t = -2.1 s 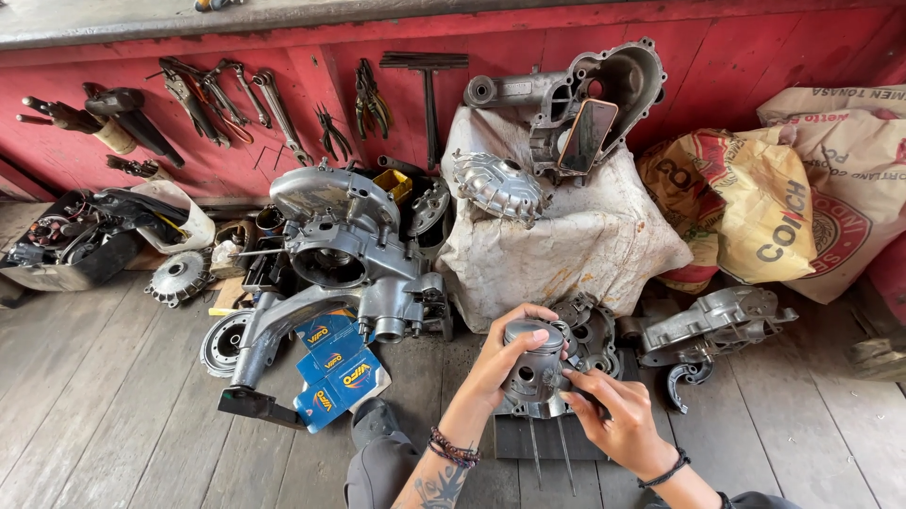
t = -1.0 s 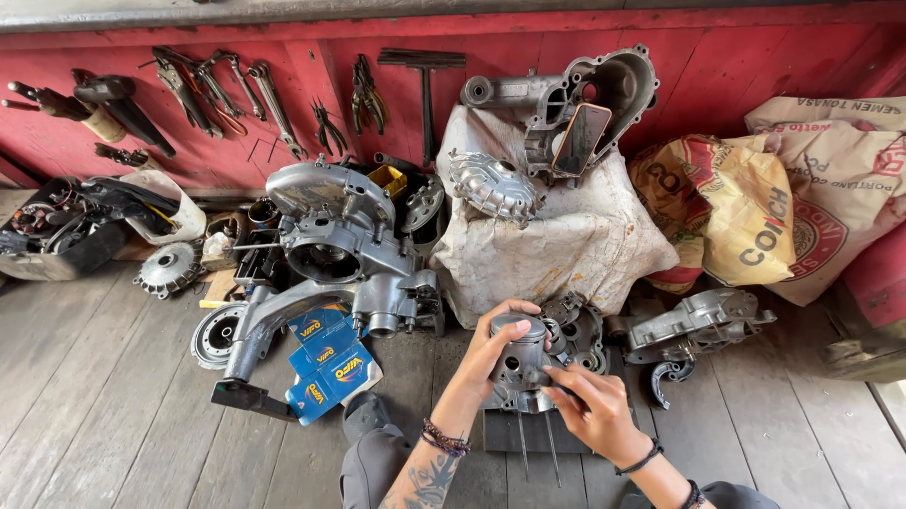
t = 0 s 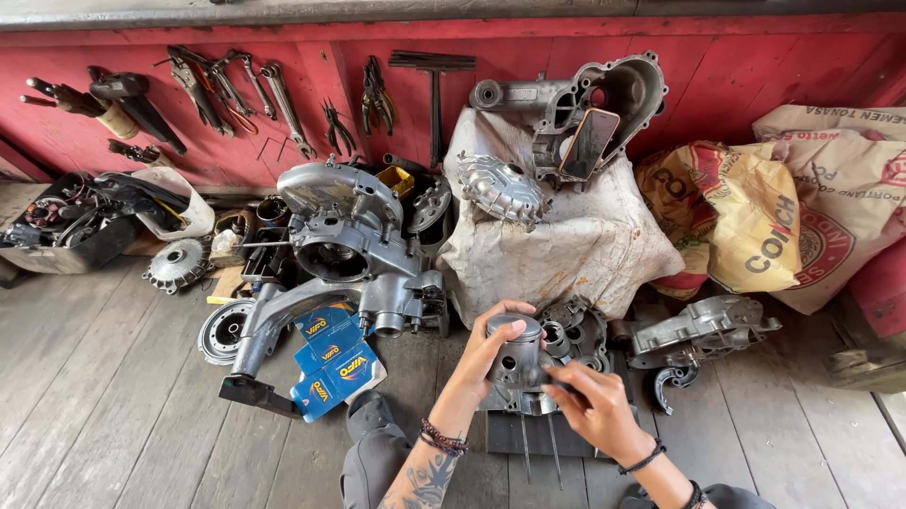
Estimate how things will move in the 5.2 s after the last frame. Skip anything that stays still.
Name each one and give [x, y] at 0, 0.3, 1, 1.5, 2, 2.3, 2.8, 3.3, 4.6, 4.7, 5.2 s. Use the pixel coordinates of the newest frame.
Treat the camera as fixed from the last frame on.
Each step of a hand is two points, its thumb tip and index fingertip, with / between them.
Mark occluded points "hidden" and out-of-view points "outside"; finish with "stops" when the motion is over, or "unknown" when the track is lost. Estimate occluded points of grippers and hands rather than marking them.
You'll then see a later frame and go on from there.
gray metal piston: [515, 351] [516, 350] [522, 352] [522, 354] [529, 360] [528, 362] [529, 354] [535, 356] stops
dark folded piece of sandpaper: [553, 375] [550, 380] [562, 385] [572, 382] [571, 404] [574, 402] [579, 391] [576, 394] [596, 374] [597, 369] [575, 394]
left hand: [521, 329]/[530, 311] [520, 327]/[531, 310] [528, 338]/[538, 316] [532, 342]/[542, 320] [540, 348]/[550, 325] [527, 339]/[547, 323] [530, 336]/[551, 318] [537, 338]/[560, 321] [548, 339]/[563, 321] stops
right hand: [549, 390]/[546, 376] [546, 394]/[544, 379] [554, 394]/[574, 385] [559, 389]/[582, 380] [562, 416]/[585, 409] [563, 415]/[585, 407] [570, 403]/[591, 397] [566, 410]/[589, 400] [582, 382]/[603, 380] [584, 375]/[604, 378] [563, 405]/[585, 397]

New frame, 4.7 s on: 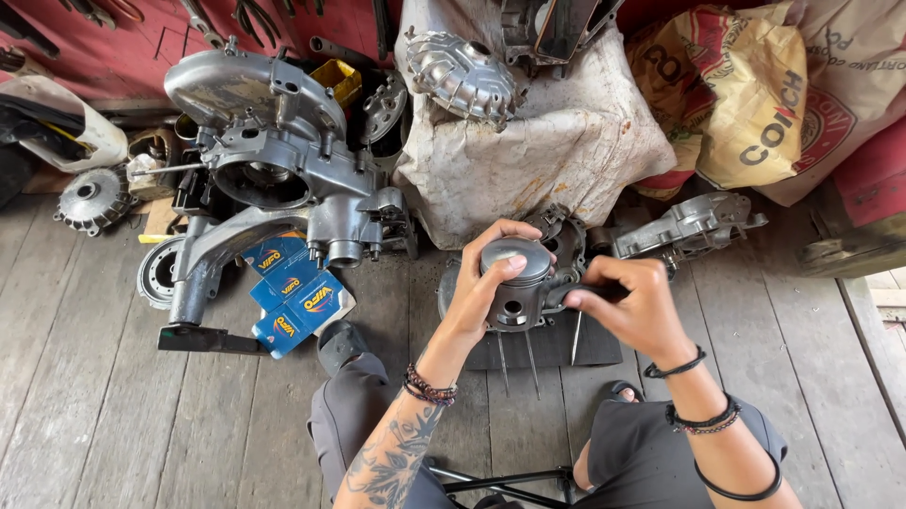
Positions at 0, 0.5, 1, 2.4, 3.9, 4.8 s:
dark folded piece of sandpaper: [580, 291] [557, 321] [563, 306] [570, 297] [562, 303] [570, 289]
left hand: [524, 264]/[542, 240] [525, 267]/[541, 242] [519, 264]/[534, 239] [526, 256]/[538, 238] [512, 246]/[537, 240] [496, 245]/[523, 235]
right hand: [567, 299]/[588, 299] [543, 334]/[567, 322] [553, 313]/[578, 309] [557, 297]/[571, 299] [551, 307]/[565, 303] [560, 291]/[582, 293]

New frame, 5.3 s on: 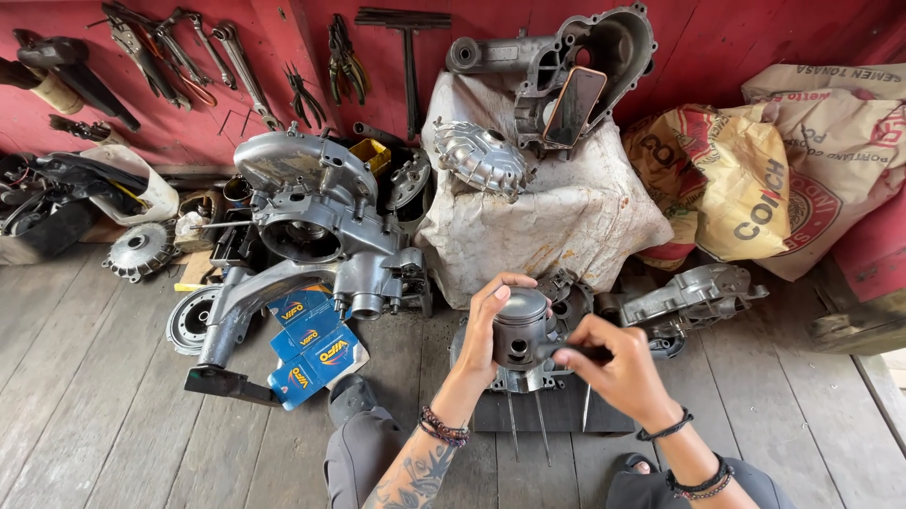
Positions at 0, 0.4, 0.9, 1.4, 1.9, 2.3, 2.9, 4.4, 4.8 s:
dark folded piece of sandpaper: [566, 351] [563, 355] [558, 360] [572, 339] [559, 362] [560, 358] [576, 341] [555, 370] [557, 366]
right hand: [554, 357]/[574, 354] [550, 363]/[570, 355] [548, 371]/[564, 361] [564, 339]/[576, 341] [548, 369]/[566, 366] [550, 369]/[572, 363] [564, 346]/[590, 349] [541, 381]/[567, 375] [544, 376]/[568, 369]

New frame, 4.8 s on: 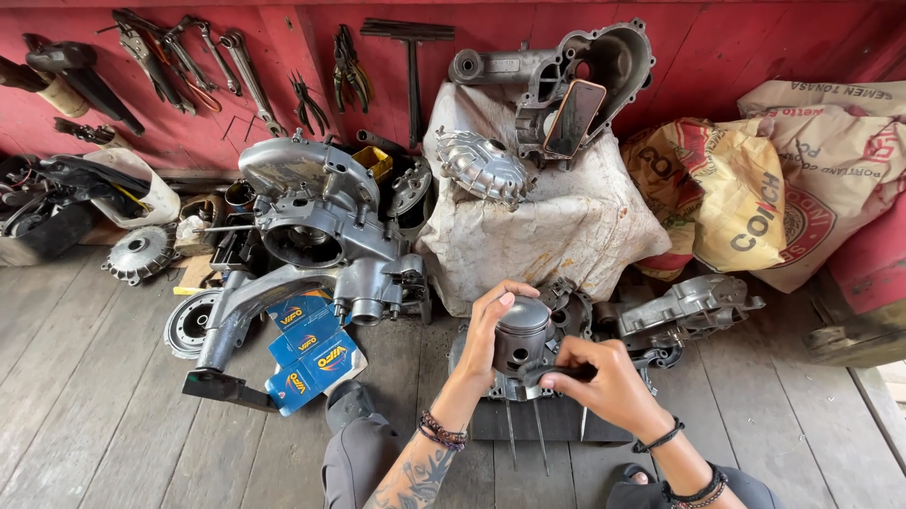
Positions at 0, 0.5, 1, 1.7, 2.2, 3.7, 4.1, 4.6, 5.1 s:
dark folded piece of sandpaper: [555, 373] [555, 373] [555, 366] [559, 365] [555, 370] [563, 359] stops
right hand: [541, 383]/[565, 376] [541, 384]/[564, 379] [543, 375]/[566, 371] [544, 375]/[570, 370] [543, 381]/[565, 374] [548, 368]/[572, 364] [546, 364]/[570, 366] [554, 350]/[578, 360] [548, 358]/[571, 364]

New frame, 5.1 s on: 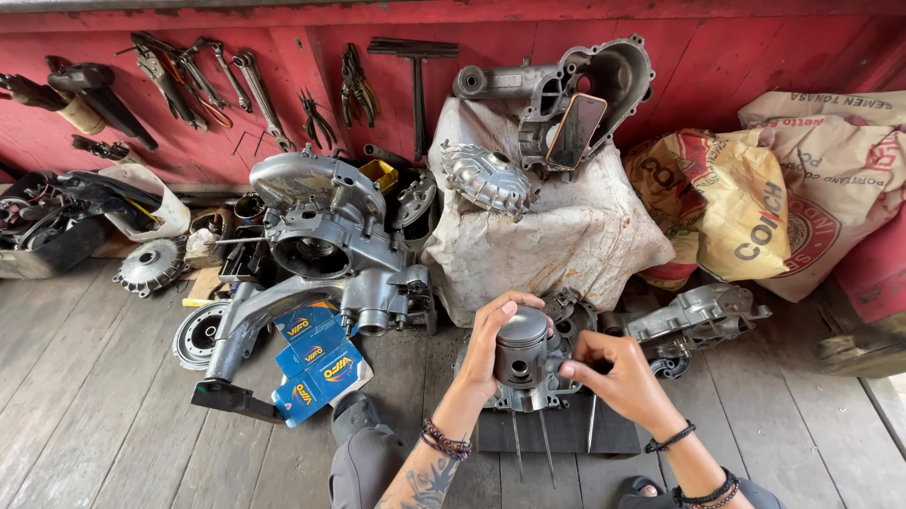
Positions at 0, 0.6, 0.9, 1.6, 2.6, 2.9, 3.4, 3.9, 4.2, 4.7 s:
dark folded piece of sandpaper: [575, 365] [563, 388] [577, 370] [562, 392] [579, 369] [562, 392] [561, 390] [567, 384] [568, 379] [558, 382]
left hand: [514, 310]/[540, 308] [525, 314]/[547, 311] [529, 317]/[551, 314] [531, 319]/[552, 314] [530, 316]/[550, 313] [528, 315]/[548, 312] [526, 315]/[547, 310] [524, 314]/[547, 310] [522, 312]/[546, 309] [515, 311]/[539, 309]
right hand: [558, 369]/[581, 376] [549, 400]/[570, 392] [561, 377]/[589, 375] [550, 404]/[574, 397] [564, 377]/[587, 375] [547, 404]/[573, 395] [549, 401]/[574, 394] [553, 395]/[572, 389] [554, 388]/[576, 382] [549, 392]/[566, 388]

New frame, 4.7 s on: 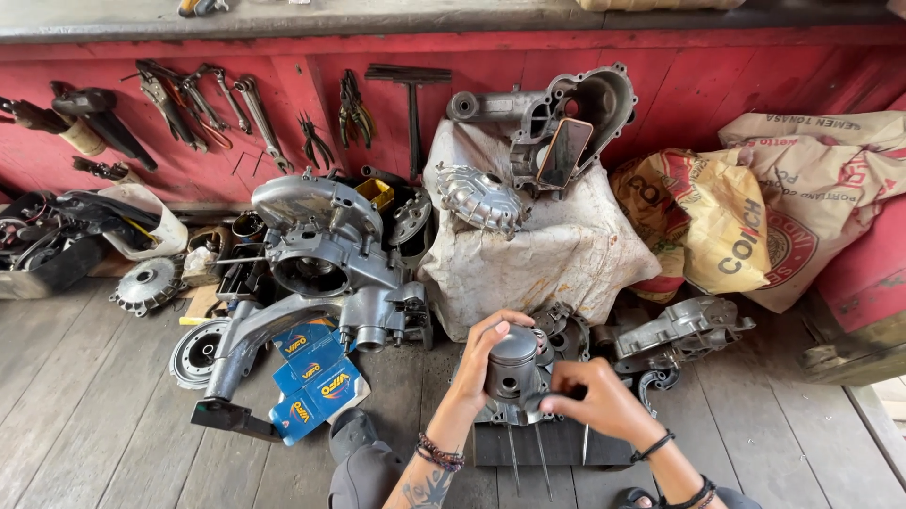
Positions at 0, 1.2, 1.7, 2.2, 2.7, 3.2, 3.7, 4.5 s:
dark folded piece of sandpaper: [549, 397] [540, 397] [537, 402] [539, 393] [546, 390] [553, 373] [569, 393] [559, 397]
left hand: [507, 329]/[530, 326] [498, 328]/[519, 326] [497, 331]/[517, 328] [497, 331]/[516, 329] [500, 335]/[521, 334] [504, 333]/[524, 329] [517, 347]/[532, 338] [524, 325]/[523, 319]
right hand: [540, 408]/[557, 404] [533, 406]/[554, 401] [526, 414]/[552, 408] [530, 402]/[553, 399] [536, 399]/[556, 396] [542, 380]/[566, 378] [554, 394]/[570, 400] [548, 401]/[570, 400]

